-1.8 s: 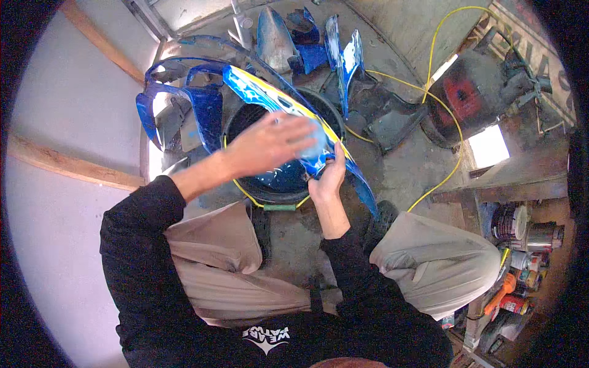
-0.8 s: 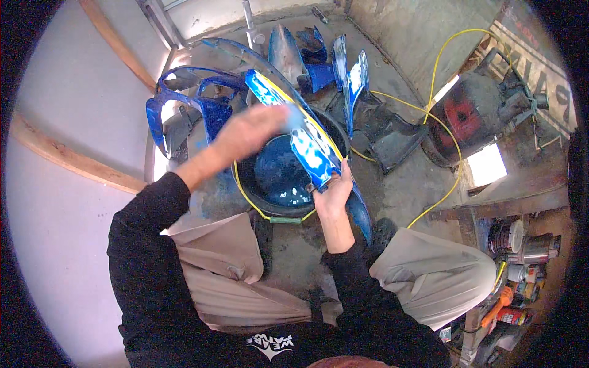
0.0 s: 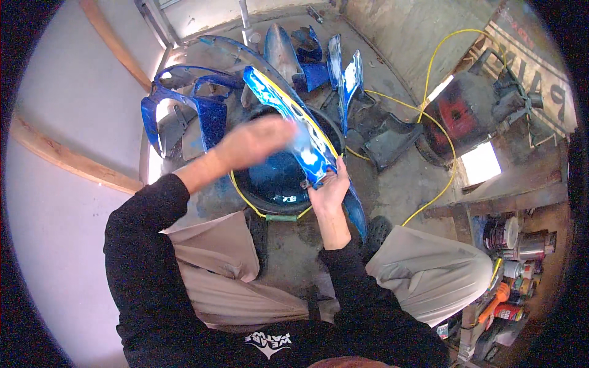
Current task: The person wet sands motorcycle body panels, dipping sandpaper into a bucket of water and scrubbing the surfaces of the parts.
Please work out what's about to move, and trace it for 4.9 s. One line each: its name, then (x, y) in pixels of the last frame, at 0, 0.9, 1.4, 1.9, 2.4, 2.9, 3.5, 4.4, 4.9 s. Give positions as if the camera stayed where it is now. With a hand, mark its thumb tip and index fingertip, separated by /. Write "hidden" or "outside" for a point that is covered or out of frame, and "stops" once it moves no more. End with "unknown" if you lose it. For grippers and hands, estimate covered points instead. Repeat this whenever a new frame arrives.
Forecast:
blue motorcycle panel with yellow and white graphics: (299, 120) (292, 125) (295, 127) (291, 140) (293, 138) (289, 143) stops
light blue sandpaper disc: (296, 135) (249, 76) (262, 88) (307, 166) (306, 162) (250, 110) (280, 138) (296, 162) (270, 124)
left hand: (277, 141)/(293, 131) (238, 90)/(245, 70) (251, 102)/(261, 84) (287, 171)/(304, 160) (286, 165)/(303, 155) (239, 125)/(246, 109) (263, 150)/(273, 134) (273, 166)/(293, 155) (259, 134)/(263, 120)
right hand: (341, 154)/(323, 145) (338, 153)/(318, 145) (338, 153)/(320, 144) (336, 162)/(318, 153) (340, 161)/(318, 152) (337, 160)/(316, 152) stops

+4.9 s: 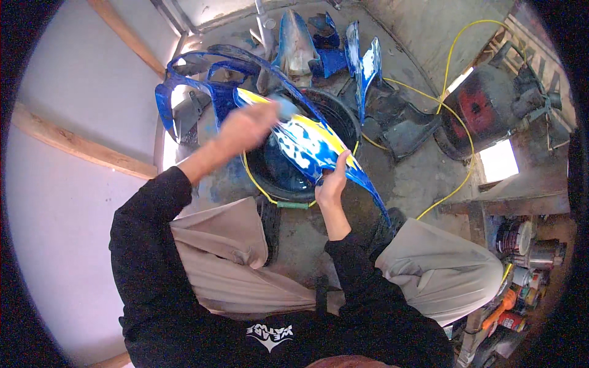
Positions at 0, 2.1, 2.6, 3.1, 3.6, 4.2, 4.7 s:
light blue sandpaper disc: (283, 109) (307, 141) (274, 99) (260, 92) (262, 96) (301, 135) (320, 163)
left hand: (272, 119)/(276, 105) (275, 139)/(292, 127) (258, 115)/(270, 102) (259, 109)/(265, 97) (250, 112)/(258, 95) (291, 161)/(311, 138) (299, 161)/(313, 151)

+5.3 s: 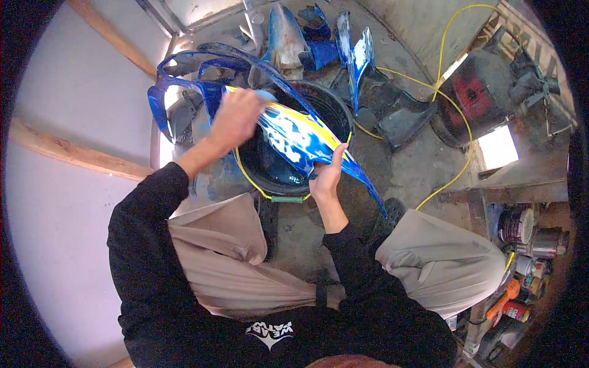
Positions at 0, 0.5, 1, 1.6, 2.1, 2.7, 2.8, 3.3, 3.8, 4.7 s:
blue motorcycle panel with yellow and white graphics: (295, 123) (294, 125) (294, 119) (299, 129) (293, 125) (291, 122) (293, 118) (300, 111) (306, 104) (306, 107)
light blue sandpaper disc: (263, 98) (265, 105) (309, 133) (293, 114) (265, 103) (307, 161) (288, 134) (213, 71) (273, 150) (280, 150)
left hand: (263, 119)/(266, 110) (268, 121)/(271, 113) (299, 146)/(309, 135) (289, 137)/(298, 126) (258, 120)/(268, 105) (278, 162)/(305, 149) (268, 141)/(290, 128) (204, 56)/(210, 59) (278, 149)/(281, 147) (272, 152)/(281, 148)
right hand: (345, 141)/(320, 131) (345, 142)/(322, 131) (350, 143)/(321, 130) (348, 144)/(320, 132) (344, 143)/(323, 134) (344, 142)/(319, 131) (346, 142)/(321, 131) (358, 137)/(330, 127) (366, 135)/(334, 126) (366, 134)/(337, 127)

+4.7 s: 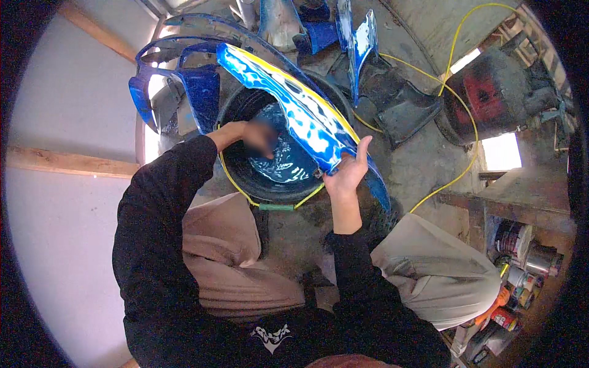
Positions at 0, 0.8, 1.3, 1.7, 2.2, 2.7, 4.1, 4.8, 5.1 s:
light blue sandpaper disc: (269, 140) (285, 133) (284, 137) (283, 140) (282, 145) (251, 126) (276, 79) (245, 133) (261, 140)
left hand: (260, 143)/(270, 138) (271, 136)/(277, 127) (279, 137)/(288, 124) (271, 117)/(279, 109) (273, 141)/(281, 135) (243, 128)/(255, 125) (273, 67)/(278, 67) (238, 122)/(242, 119) (248, 129)/(258, 126)

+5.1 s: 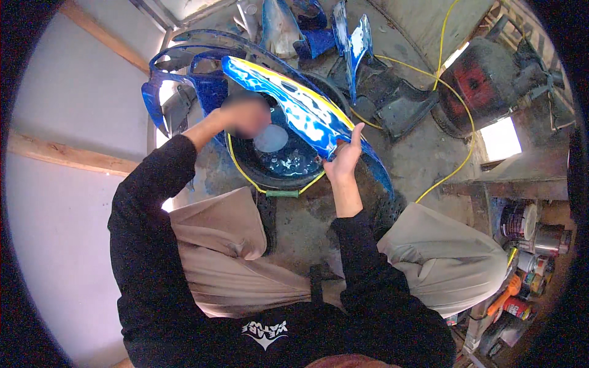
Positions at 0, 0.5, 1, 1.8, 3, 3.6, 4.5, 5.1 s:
light blue sandpaper disc: (271, 138) (277, 141) (283, 144) (229, 70) (319, 95) (300, 100) (281, 158) (249, 129)
left hand: (259, 128)/(268, 126) (270, 131)/(273, 125) (270, 137)/(277, 134) (219, 66)/(226, 66) (306, 85)/(308, 81) (286, 85)/(291, 80) (279, 141)/(314, 97) (246, 114)/(267, 70)
right hand: (364, 120)/(337, 114) (361, 120)/(332, 114) (360, 120)/(331, 113) (358, 116)/(334, 110) (353, 115)/(332, 111) (353, 116)/(331, 112) stops

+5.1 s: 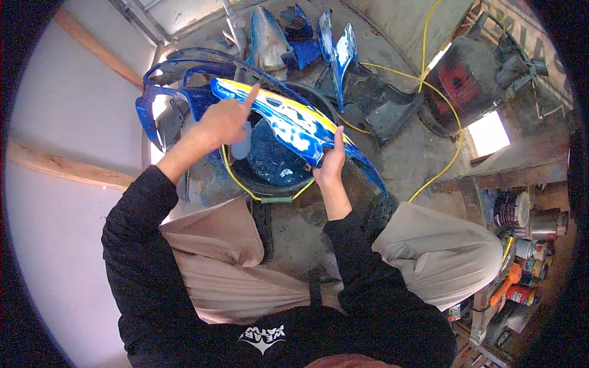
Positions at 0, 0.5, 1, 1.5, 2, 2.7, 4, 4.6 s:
blue motorcycle panel with yellow and white graphics: (288, 111) (285, 110) (285, 108) (285, 109) (284, 111) (287, 119) (275, 143) (283, 135)
light blue sandpaper disc: (241, 141) (212, 127) (218, 75) (247, 85) (322, 144) (297, 109) (248, 130) (247, 123)
left hand: (238, 126)/(256, 83) (206, 115)/(222, 77) (207, 69)/(211, 65) (243, 100)/(244, 74) (301, 146)/(316, 133) (290, 121)/(294, 105) (250, 135)/(248, 131) (238, 127)/(246, 128)
right hand: (343, 125)/(321, 119) (344, 125)/(321, 121) (345, 125)/(321, 121) (344, 126)/(321, 122) (343, 127)/(318, 122) (333, 126)/(311, 123) (356, 126)/(338, 142) (336, 145)/(349, 167)

